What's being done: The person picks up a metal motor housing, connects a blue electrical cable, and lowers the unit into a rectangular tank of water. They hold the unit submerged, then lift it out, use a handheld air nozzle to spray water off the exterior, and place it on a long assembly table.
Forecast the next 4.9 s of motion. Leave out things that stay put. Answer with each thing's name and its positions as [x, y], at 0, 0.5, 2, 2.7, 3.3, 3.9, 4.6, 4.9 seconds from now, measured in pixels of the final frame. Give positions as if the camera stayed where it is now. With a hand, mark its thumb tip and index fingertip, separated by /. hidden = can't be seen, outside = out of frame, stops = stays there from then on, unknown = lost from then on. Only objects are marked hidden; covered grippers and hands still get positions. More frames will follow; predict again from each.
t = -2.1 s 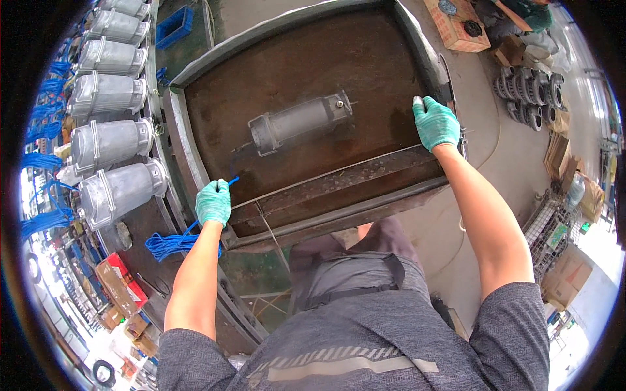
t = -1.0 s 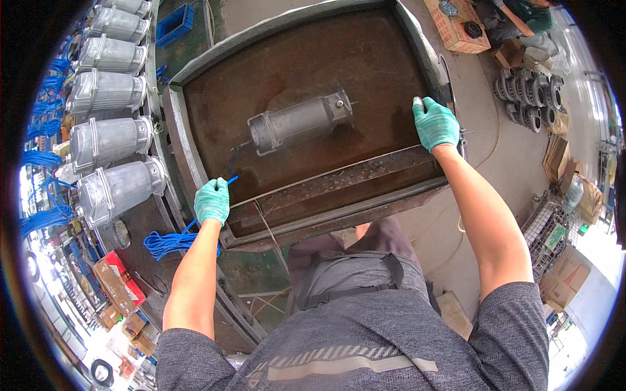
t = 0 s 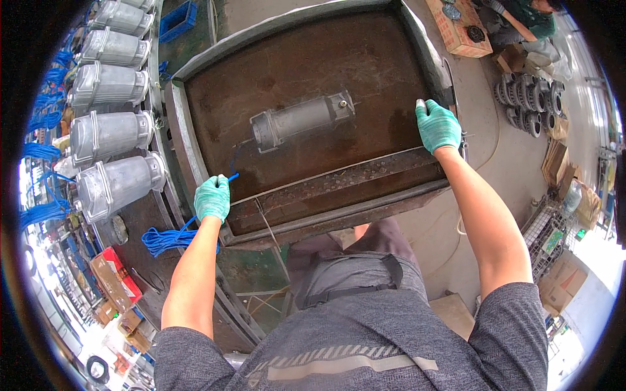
silver metal motor housing: [301, 120] [301, 120] [301, 120] [301, 120] [305, 117] [278, 128] [287, 130] [282, 166]
small metal tube fitting: hidden hidden hidden hidden hidden hidden [257, 140] [240, 157]
left hand: [222, 175]/[220, 185] [222, 176]/[221, 186] [224, 173]/[225, 185] [227, 171]/[229, 181] [227, 173]/[231, 180] [227, 168]/[224, 179] [202, 164]/[209, 173] [159, 193]/[169, 202]
right hand: [420, 101]/[427, 112] [420, 100]/[427, 112] [424, 100]/[432, 108] [354, 97]/[370, 95] [364, 100]/[369, 101] [327, 87]/[334, 91] [252, 86]/[297, 79] [300, 103]/[360, 100]

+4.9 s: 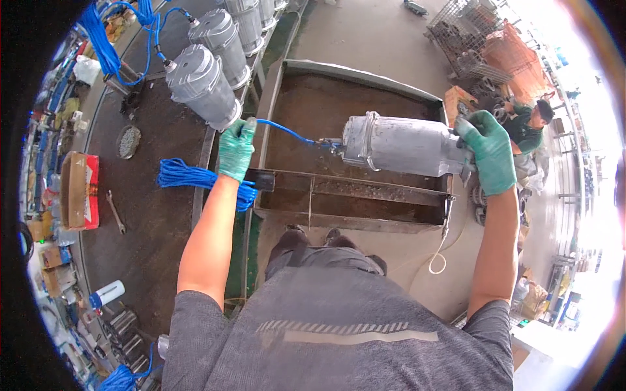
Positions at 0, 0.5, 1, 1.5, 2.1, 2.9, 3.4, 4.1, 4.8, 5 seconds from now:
silver metal motor housing: [403, 146] [349, 198] [349, 207] stops
small metal tube fitting: [329, 142] [272, 191] [277, 202] [277, 201] [285, 199] stops
left hand: [252, 123]/[249, 137] [172, 184]/[180, 195] [219, 242]/[217, 242] [269, 212]/[259, 195] [282, 201]/[280, 192] [279, 210]/[282, 194] [279, 184]/[279, 194] [282, 187]/[279, 192] [277, 199]/[278, 199] [274, 188]/[276, 203]
right hand: [458, 121]/[462, 129] [412, 190]/[412, 186] [400, 204]/[399, 204] [394, 204]/[389, 199] [396, 208]/[389, 205] [394, 208]/[388, 205] [394, 209]/[388, 204] [399, 209]/[392, 208] stops

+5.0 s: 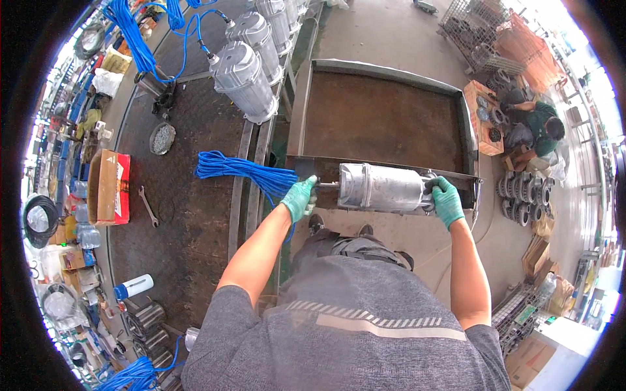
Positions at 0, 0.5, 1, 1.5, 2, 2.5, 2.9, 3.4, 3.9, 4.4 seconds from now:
small metal tube fitting: [326, 185] [313, 175] [309, 165] stops
left hand: [314, 175]/[315, 189] [301, 170]/[302, 183] [317, 178]/[314, 177] [348, 203]/[350, 178] [348, 202]/[346, 176] [350, 205]/[342, 178] unknown
right hand: [434, 188]/[427, 186] [433, 186]/[427, 186] [434, 187]/[434, 179] [439, 198]/[437, 197] [430, 198]/[436, 196] [434, 203]/[443, 199] [436, 201]/[431, 190] [441, 203]/[441, 185] [438, 202]/[433, 188] [437, 199]/[433, 191]

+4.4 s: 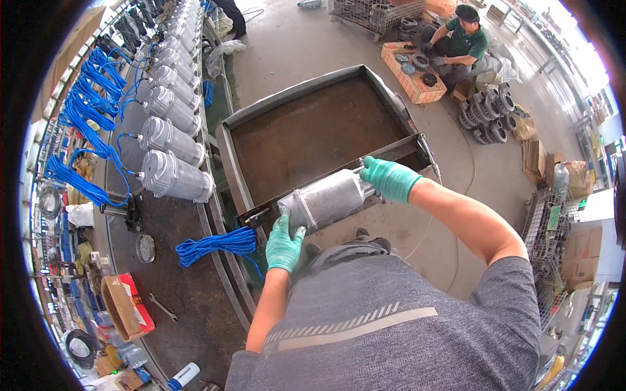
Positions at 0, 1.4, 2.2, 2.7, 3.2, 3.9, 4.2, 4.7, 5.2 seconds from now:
silver metal motor housing: [325, 200] [341, 197] [329, 198] [268, 315] [259, 364] [261, 367] [258, 371] [253, 374] [253, 374]
coiled blue electrical cable: [217, 243] [218, 244] [173, 365] outside outside outside outside outside outside
left hand: [302, 230]/[286, 210] [229, 231]/[216, 250] [150, 373]/[130, 343] unknown
right hand: [376, 182]/[368, 177] [397, 160]/[400, 160] [363, 165]/[359, 168] [291, 286]/[294, 288] [282, 358]/[285, 356] [284, 357]/[283, 354] [283, 359]/[285, 358] [278, 289]/[282, 286] [345, 235]/[349, 235]

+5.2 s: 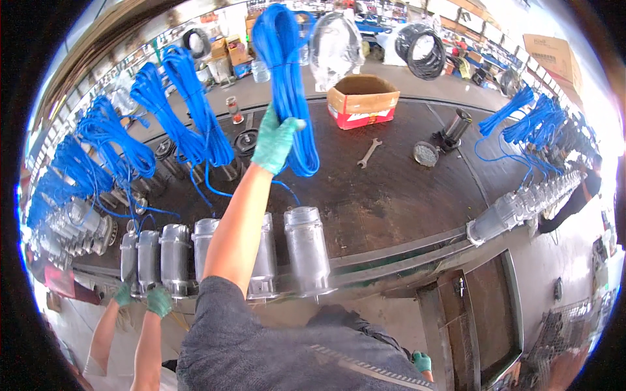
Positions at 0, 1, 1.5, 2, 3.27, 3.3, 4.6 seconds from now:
coiled blue electrical cable: [287, 90] [300, 99] [300, 99] [300, 99] hidden hidden hidden
rectangular metal water tank: [474, 318] [482, 324] [479, 328] [485, 326] [516, 308] [516, 309] [525, 325]
metal air nozzle with hose: outside outside outside outside outside outside [515, 377]
left hand: [297, 120]/[292, 99] [395, 228]/[387, 219] [478, 291]/[466, 290] [478, 291]/[466, 291] [514, 277]/[505, 273] [513, 277]/[505, 273] [517, 248]/[507, 239]
right hand: [415, 350]/[413, 353] [482, 368]/[483, 368] [487, 361]/[481, 367] [488, 359]/[482, 367] [525, 333]/[517, 341] [526, 333]/[518, 340] [506, 376]/[495, 380]

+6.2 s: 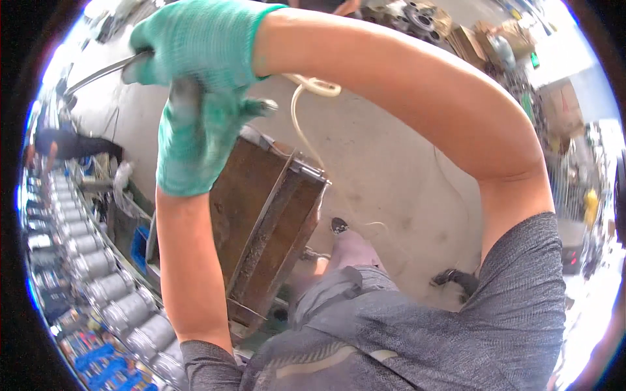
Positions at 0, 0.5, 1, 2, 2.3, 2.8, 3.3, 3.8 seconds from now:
metal air nozzle with hose: [122, 65] hidden hidden [301, 122] [364, 164] [321, 158] [320, 145] [333, 138]
right hand: [138, 74]/[152, 53] [363, 228]/[363, 199] [384, 180]/[384, 193] [419, 219]/[416, 212] [418, 192]/[424, 173] [334, 166]/[338, 161] [330, 155]/[335, 159] [360, 140]/[364, 146]

